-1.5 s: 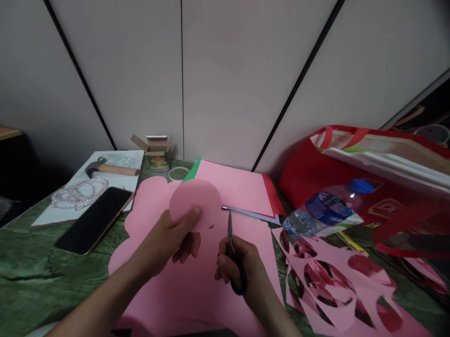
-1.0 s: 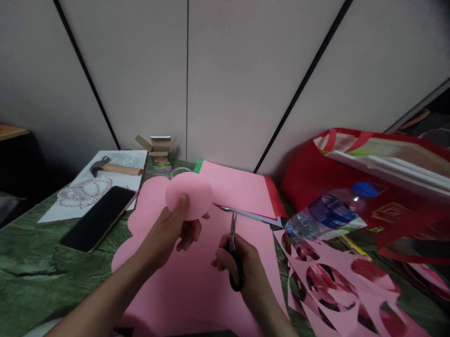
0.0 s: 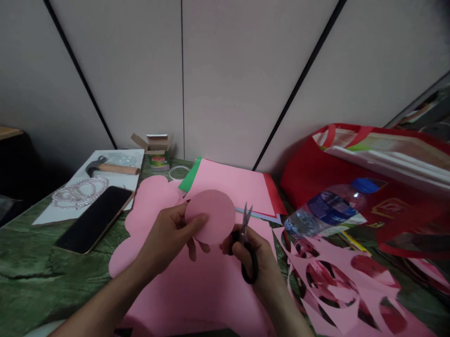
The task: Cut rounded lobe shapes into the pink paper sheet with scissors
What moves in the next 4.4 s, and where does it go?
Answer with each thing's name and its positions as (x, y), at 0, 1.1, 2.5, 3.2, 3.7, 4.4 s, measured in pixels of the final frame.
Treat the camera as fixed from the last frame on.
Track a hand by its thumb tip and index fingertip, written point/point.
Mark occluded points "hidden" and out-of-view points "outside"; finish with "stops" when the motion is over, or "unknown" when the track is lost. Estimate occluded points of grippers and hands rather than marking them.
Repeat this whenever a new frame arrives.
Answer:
black-handled scissors: (244, 239) (237, 245) (235, 248) (236, 249) (232, 251) (232, 251)
pink paper circle: (210, 217) (209, 222) (206, 225) (204, 220) (202, 229) (202, 230)
left hand: (210, 217)/(208, 226) (209, 222)/(205, 229) (204, 219)/(194, 237) (203, 212)/(192, 228) (202, 218)/(186, 236) (201, 220)/(184, 238)
right hand: (229, 242)/(230, 236) (219, 260)/(227, 255) (218, 267)/(224, 262) (218, 264)/(224, 258) (213, 270)/(221, 260) (213, 272)/(221, 261)

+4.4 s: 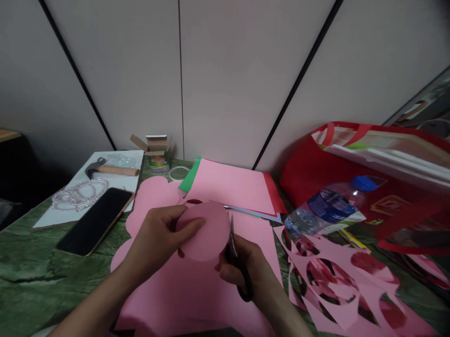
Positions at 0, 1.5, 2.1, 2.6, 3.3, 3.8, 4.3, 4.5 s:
black-handled scissors: (233, 252) hidden hidden (254, 285) (234, 249) (236, 246) (236, 243) (233, 243)
pink paper sheet with curved cutouts: (211, 269) (220, 260) (221, 252) (210, 194) (214, 194) (214, 209) (216, 215) (220, 207)
left hand: (203, 221)/(186, 239) (200, 250)/(198, 237) (210, 250)/(213, 233) (185, 206)/(188, 188) (204, 221)/(203, 198) (207, 220)/(202, 201) (205, 211)/(205, 218) (209, 216)/(211, 213)

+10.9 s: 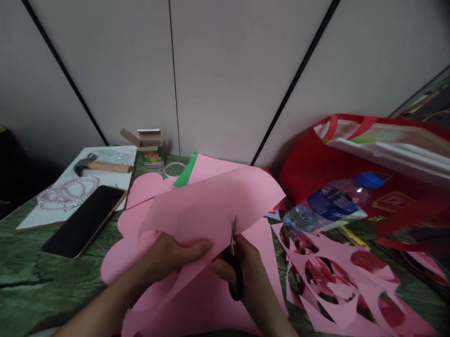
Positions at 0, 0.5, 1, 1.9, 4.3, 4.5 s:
pink paper sheet with curved cutouts: (206, 213) (205, 213) (206, 214) (206, 215) (214, 217) (214, 219)
right hand: (208, 262)/(219, 250) (209, 262)/(221, 253) (209, 263)/(219, 255) (207, 268)/(215, 252) (220, 252)/(226, 275) (218, 252)/(219, 269)

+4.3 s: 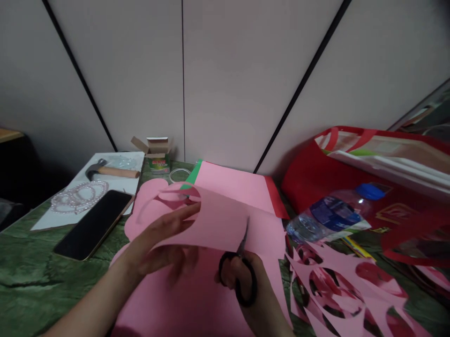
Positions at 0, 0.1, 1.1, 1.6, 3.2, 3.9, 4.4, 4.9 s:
pink paper sheet with curved cutouts: (221, 223) (221, 225) (216, 228) (214, 230) (211, 228) (204, 222) stops
left hand: (203, 242)/(218, 235) (223, 287)/(223, 272) unknown
right hand: (226, 258)/(232, 281) (224, 257)/(225, 274) (215, 261)/(216, 264) (218, 264)/(217, 260) (212, 270)/(220, 270) (215, 272)/(219, 268) stops

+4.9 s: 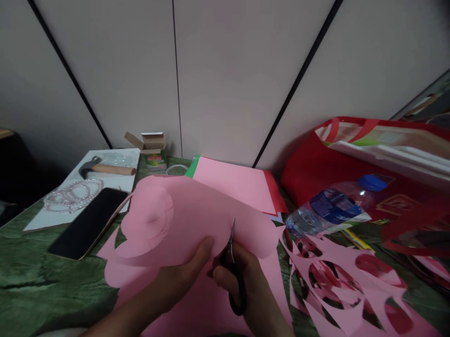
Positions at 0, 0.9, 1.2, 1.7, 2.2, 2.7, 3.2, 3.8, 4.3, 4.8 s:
pink paper sheet with curved cutouts: (201, 220) (201, 216) (207, 216) (204, 216) (202, 216) (202, 215) (203, 216) (209, 217) stops
left hand: (206, 236)/(208, 243) (205, 231)/(205, 233) (204, 226)/(204, 227) (211, 238)/(211, 245) (212, 238)/(213, 240) (210, 238)/(212, 241) (212, 238)/(214, 243) (212, 240)/(213, 234) (211, 238)/(212, 236) (212, 239)/(213, 240)

